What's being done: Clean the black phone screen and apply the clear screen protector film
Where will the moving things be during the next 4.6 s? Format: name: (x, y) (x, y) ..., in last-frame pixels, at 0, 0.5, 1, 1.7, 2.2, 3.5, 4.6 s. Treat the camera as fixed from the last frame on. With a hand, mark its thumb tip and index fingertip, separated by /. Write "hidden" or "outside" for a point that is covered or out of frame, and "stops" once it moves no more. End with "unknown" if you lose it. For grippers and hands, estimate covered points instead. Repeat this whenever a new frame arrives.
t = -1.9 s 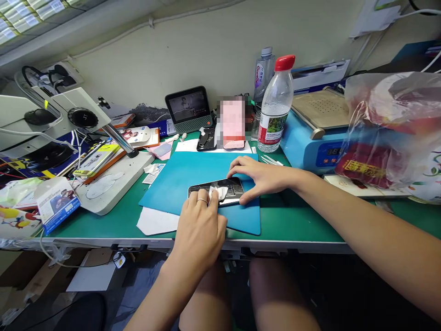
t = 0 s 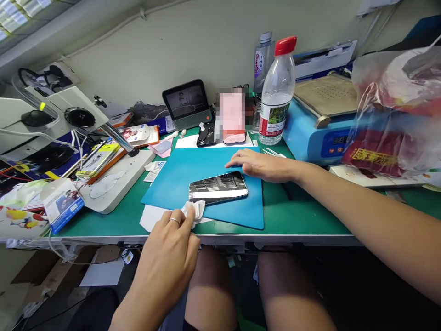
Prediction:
white cleaning wipe: (195, 210) (207, 202) (246, 185) (243, 180) (204, 201) (220, 178) (201, 198)
left hand: (188, 226)/(195, 207) (208, 216)/(210, 200) (254, 196)/(252, 207) (242, 185)/(244, 185) (193, 210)/(203, 202) (219, 180)/(219, 188) (197, 199)/(202, 202)

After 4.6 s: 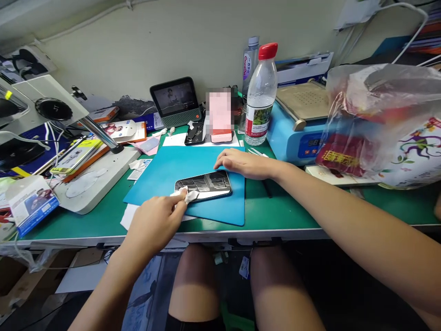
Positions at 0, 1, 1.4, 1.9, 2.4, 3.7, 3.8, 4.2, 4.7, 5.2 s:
white cleaning wipe: (186, 195) (173, 195) (149, 179) (160, 186) stops
left hand: (182, 196)/(187, 199) (168, 186)/(171, 192) (144, 176)/(150, 175) (165, 185)/(165, 189) (180, 200)/(179, 175) (180, 202)/(178, 179) stops
right hand: (221, 160)/(215, 173) (228, 155)/(215, 166) (215, 178)/(210, 168) (179, 179)/(177, 180) (177, 183)/(172, 182) (176, 180)/(173, 182) stops

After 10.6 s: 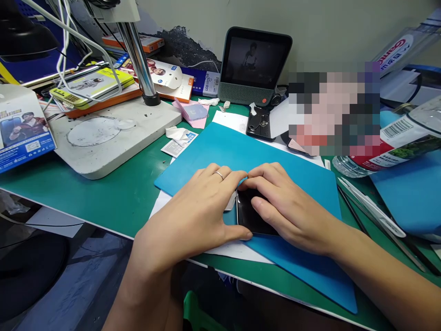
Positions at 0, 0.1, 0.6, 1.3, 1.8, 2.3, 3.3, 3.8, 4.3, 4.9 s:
white cleaning wipe: (231, 201) (231, 201) (231, 201) (231, 201) (231, 201) (236, 213) (279, 227) (294, 240) (312, 254) hidden
clear black-edged screen protector: hidden hidden hidden hidden (282, 177) (268, 172) (275, 177) (273, 175) stops
black smartphone: (269, 214) (269, 214) (268, 214) (269, 215) (292, 225) stops
left hand: (249, 230)/(249, 189) (249, 230)/(247, 191) (254, 234)/(246, 193) (258, 232)/(249, 193) (272, 199)/(241, 191) (233, 196)/(222, 183) (273, 262)/(248, 206) (417, 305)/(331, 212) (318, 297)/(264, 219) (297, 229)/(253, 191)
right hand: (252, 197)/(238, 192) (252, 196)/(239, 193) (255, 195)/(241, 190) (256, 197)/(242, 192) (387, 170)/(303, 166) (328, 182)/(307, 178) (404, 222)/(307, 204) (423, 212)/(299, 194) (433, 214)/(297, 194) (430, 209)/(295, 193)

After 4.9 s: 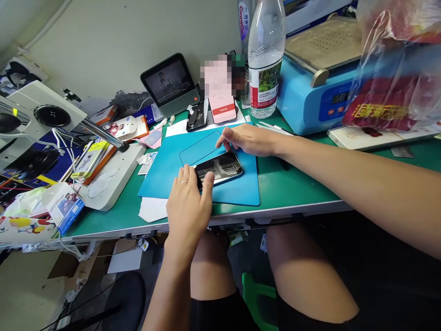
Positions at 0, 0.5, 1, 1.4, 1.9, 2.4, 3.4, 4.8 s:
left hand: (208, 172)/(194, 165) (279, 179)/(243, 158) (208, 190)/(191, 174) (260, 165)/(230, 150) (222, 192)/(196, 170) (212, 190)/(187, 170) (269, 177)/(241, 150) (288, 172)/(239, 148)
right hand: (222, 126)/(219, 151) (227, 122)/(219, 148) (224, 127)/(228, 155) (227, 123)/(226, 151) (231, 118)/(224, 150) (235, 112)/(222, 148) (234, 111)/(217, 139) (232, 114)/(217, 139)

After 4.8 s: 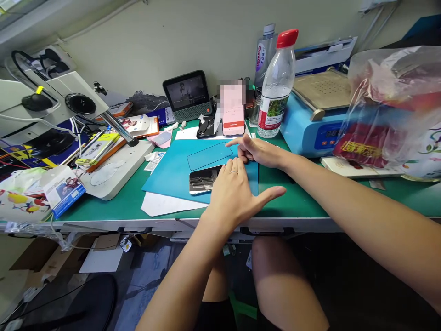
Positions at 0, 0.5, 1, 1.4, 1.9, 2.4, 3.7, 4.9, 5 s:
white cleaning wipe: hidden hidden (214, 183) (229, 175) (201, 176) (216, 168) (222, 170) (213, 180) (224, 175)
black smartphone: (211, 179) (211, 179) (211, 179) (211, 179) (223, 177) (207, 179) (211, 176) stops
left hand: (284, 187)/(243, 160) (211, 194)/(195, 170) (243, 228)/(216, 183) (258, 212)/(231, 175) (221, 202)/(198, 174) (276, 188)/(239, 160) (273, 195)/(250, 174) (255, 222)/(227, 179) (270, 214)/(241, 175)
right hand: (245, 131)/(224, 149) (245, 132)/(225, 152) (233, 143)/(228, 160) (244, 185)/(228, 164) (242, 186)/(230, 164) (241, 184)/(231, 159) (242, 183)/(232, 165) stops

